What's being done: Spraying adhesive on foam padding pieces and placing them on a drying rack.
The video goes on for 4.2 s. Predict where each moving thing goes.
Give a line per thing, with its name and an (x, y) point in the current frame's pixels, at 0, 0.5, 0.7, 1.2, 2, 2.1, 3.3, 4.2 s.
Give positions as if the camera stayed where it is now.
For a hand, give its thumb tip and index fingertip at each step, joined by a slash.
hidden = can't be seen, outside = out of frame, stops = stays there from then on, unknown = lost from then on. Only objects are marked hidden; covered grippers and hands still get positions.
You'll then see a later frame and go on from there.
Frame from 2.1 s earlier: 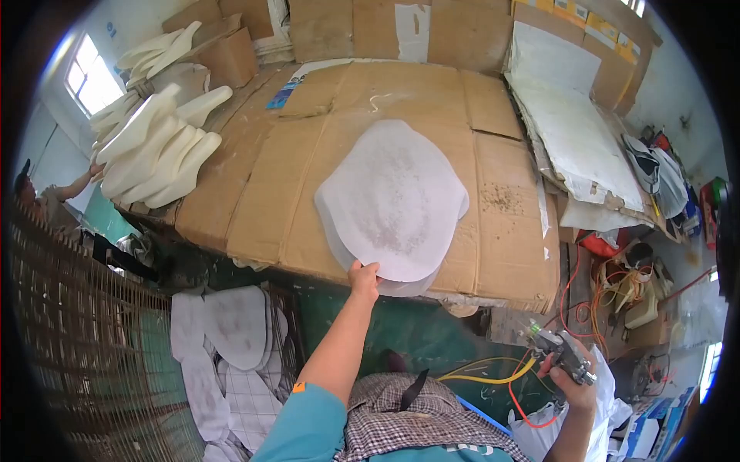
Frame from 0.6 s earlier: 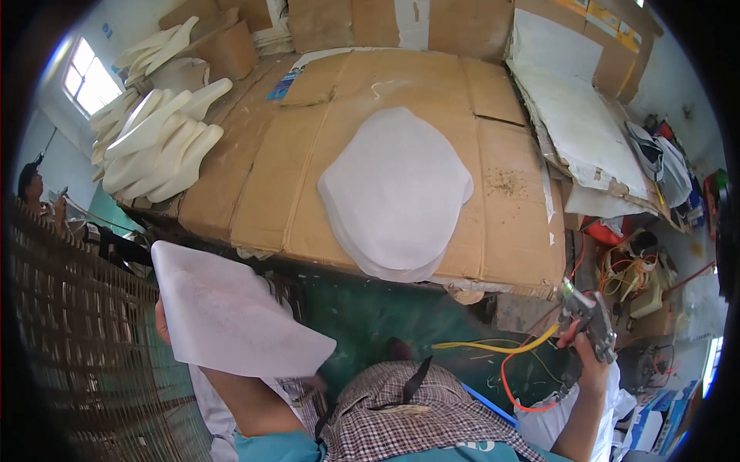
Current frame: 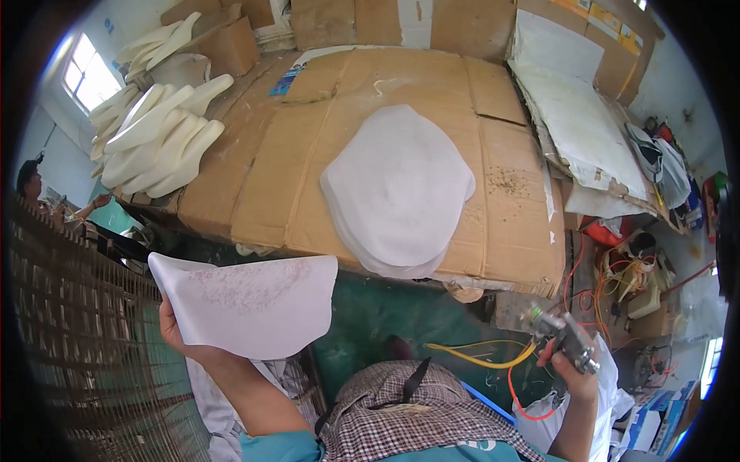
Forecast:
metal spray gun: (563, 337) (553, 347) (544, 312) (566, 310) (563, 310) (567, 307) (428, 246) hidden
white foam padding sheet: (249, 303) (245, 301) (249, 306) (251, 308) (254, 306) (255, 307) (283, 405) (253, 410)
left hand: (168, 297)/(178, 267) (173, 296)/(184, 266) (171, 300)/(181, 271) (172, 301)/(177, 281) (183, 299)/(192, 273) (184, 299)/(194, 273) (238, 443)/(233, 430) (274, 440)/(274, 440)
right hand: (557, 352)/(561, 321) (546, 368)/(550, 330) (532, 332)/(536, 295) (557, 325)/(560, 305) (560, 324)/(562, 293) (562, 323)/(566, 290) (295, 336)/(287, 332) (304, 340)/(298, 333)

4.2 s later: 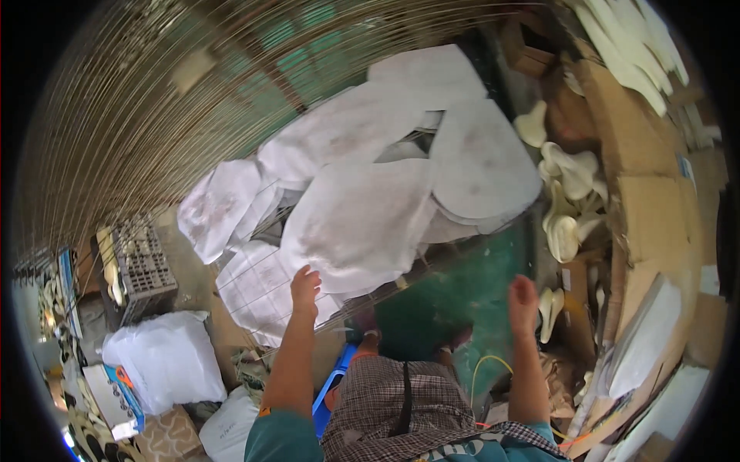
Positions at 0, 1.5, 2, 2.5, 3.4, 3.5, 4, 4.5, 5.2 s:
white foam padding sheet: (645, 335) (616, 329) (543, 328) (238, 305) (267, 300) (267, 300) (272, 289) (251, 297) (286, 295)
left hand: (320, 274)/(312, 266) (599, 350)/(598, 341) (466, 311)/(467, 302) (194, 319)/(193, 310) (212, 248)/(217, 235) (253, 290)/(252, 284) (264, 346)/(267, 347) (228, 322)/(228, 318) (203, 291)/(207, 289)
right hand: (515, 290)/(520, 278) (642, 361)/(645, 362) (600, 327)/(599, 324) (310, 310)/(313, 309) (432, 323)/(430, 320) (430, 332)/(428, 330) (405, 356)/(405, 354) (404, 351)/(404, 349) (570, 371)/(571, 366)

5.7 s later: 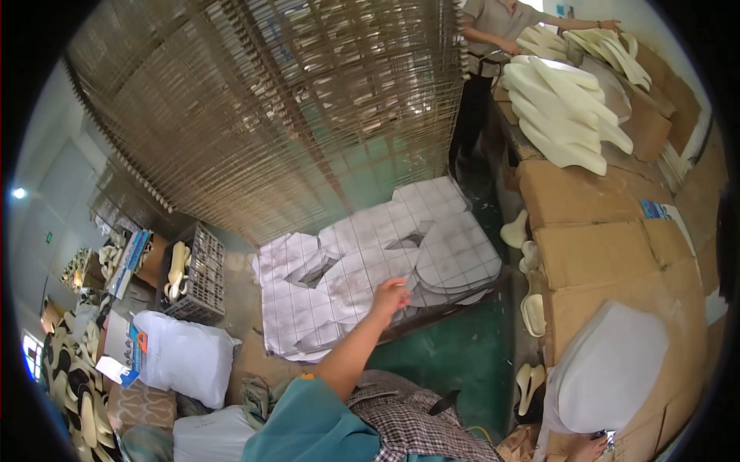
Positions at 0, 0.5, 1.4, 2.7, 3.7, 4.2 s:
metal spray gun: (606, 440) outside outside outside hidden outside
white foam padding sheet: (610, 367) (610, 367) (610, 367) (616, 374) (632, 370) (594, 322)
left hand: (403, 289)/(403, 285) (433, 328)/(435, 328) (455, 347)/(456, 347) (566, 363)/(568, 350) (595, 361)/(600, 352) (569, 216)/(591, 221)
right hand: (598, 423)/(610, 421) outside outside outside outside outside

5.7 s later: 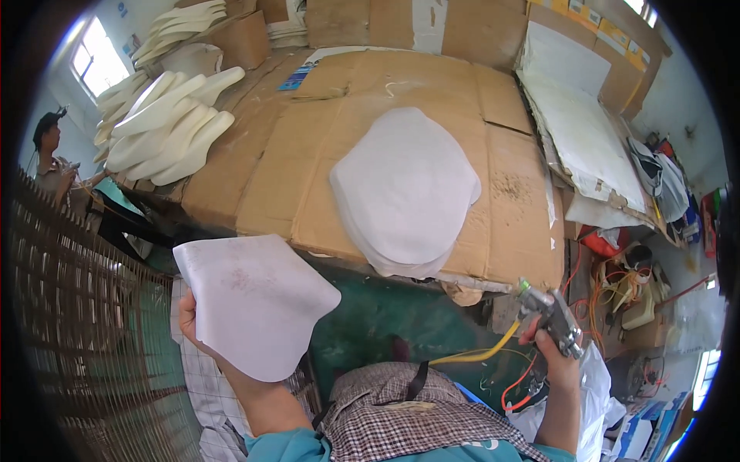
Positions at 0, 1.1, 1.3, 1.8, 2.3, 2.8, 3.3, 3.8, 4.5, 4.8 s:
metal spray gun: (553, 316) (555, 309) (577, 300) (542, 215) (487, 207) stops
white foam padding sheet: (254, 303) (273, 293) (274, 293) (289, 287) (280, 301) (241, 315) (196, 310) stops
white foam padding sheet: (405, 188) (405, 188) (405, 188) (405, 188) (405, 188) (405, 188) (405, 188) (400, 184) (390, 220) (332, 249)
left hand: (191, 289)/(214, 258) (213, 282)/(228, 250) (215, 280)/(230, 251) (227, 272)/(235, 249) (204, 313)/(197, 293) (178, 343)/(178, 334) (182, 367)/(179, 372) (287, 296)/(288, 290) (348, 281)/(345, 272) (300, 315)/(297, 302)
right hand: (539, 333)/(544, 302) (548, 324)/(550, 292) (566, 314)/(571, 288) (534, 227)/(538, 211) (362, 286)/(347, 294) (256, 264)/(246, 256) (221, 290)/(223, 283) (376, 243)/(378, 235) (436, 177)/(446, 166) (372, 187)/(372, 188)

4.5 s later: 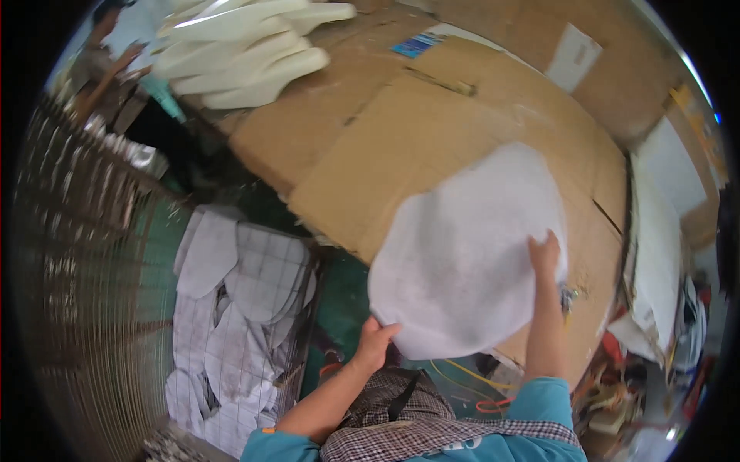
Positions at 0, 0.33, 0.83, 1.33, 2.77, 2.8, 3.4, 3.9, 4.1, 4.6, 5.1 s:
metal spray gun: (568, 298) (568, 298) (568, 298) (568, 298) (566, 305) (564, 304) (571, 398) (569, 453) (594, 430) outside outside
white foam padding sheet: (462, 266) (394, 280) (244, 288) (247, 268) (266, 261) (266, 261) (266, 275) stops
left hand: (400, 326)/(398, 311) (333, 342)/(333, 322) (251, 364)/(247, 353) (287, 338)/(282, 336) (300, 260)/(288, 247) (298, 260)/(286, 247) (322, 345)/(323, 344) (351, 306)/(352, 302) (352, 324)/(353, 324) (359, 328)/(363, 319) (377, 410)/(400, 412)
right hand: (526, 242)/(540, 234) (470, 235)/(468, 235) (251, 222)/(254, 221) (317, 278)/(315, 271) (562, 321)/(578, 300) (560, 319)/(577, 298) (556, 408)/(573, 378) (549, 458)/(568, 429) (573, 439)/(592, 413) outside/(555, 457) outside

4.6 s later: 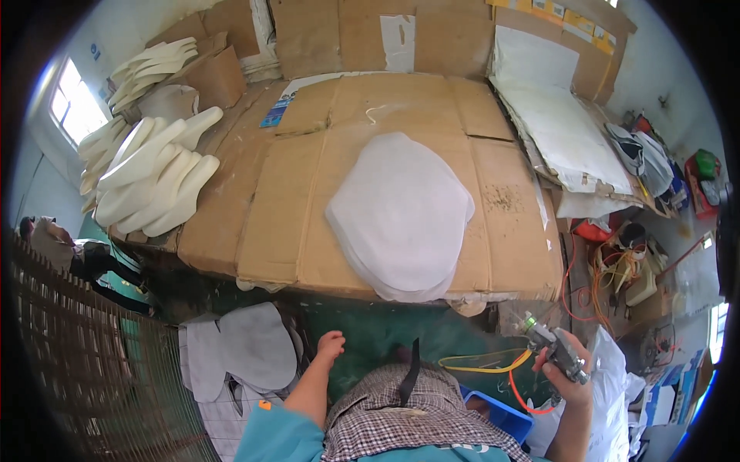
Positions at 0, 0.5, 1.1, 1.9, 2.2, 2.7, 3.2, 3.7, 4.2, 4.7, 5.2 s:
metal spray gun: (557, 350) (544, 366) (568, 335) (556, 326) (555, 318) (578, 313) (584, 304) (568, 287) (570, 272) (579, 287) (585, 299)
left hand: (344, 342)/(344, 334) (383, 390)/(403, 381) (459, 391)/(468, 391) (470, 403)/(473, 402) (444, 394)/(436, 392) (407, 344)/(410, 338) (382, 306)/(380, 299) (371, 268)/(363, 262) (372, 258)/(369, 260) (385, 267)/(380, 263) (348, 228)/(342, 210)
right hand: (548, 362)/(557, 327) (533, 382)/(543, 349) (555, 352)/(562, 322) (545, 345)/(551, 314) (544, 339)/(548, 307) (566, 334)/(569, 305) (571, 320)/(574, 290) (556, 307)/(558, 279) (558, 292)/(560, 271) (568, 307)/(570, 278) (578, 317)/(577, 290)

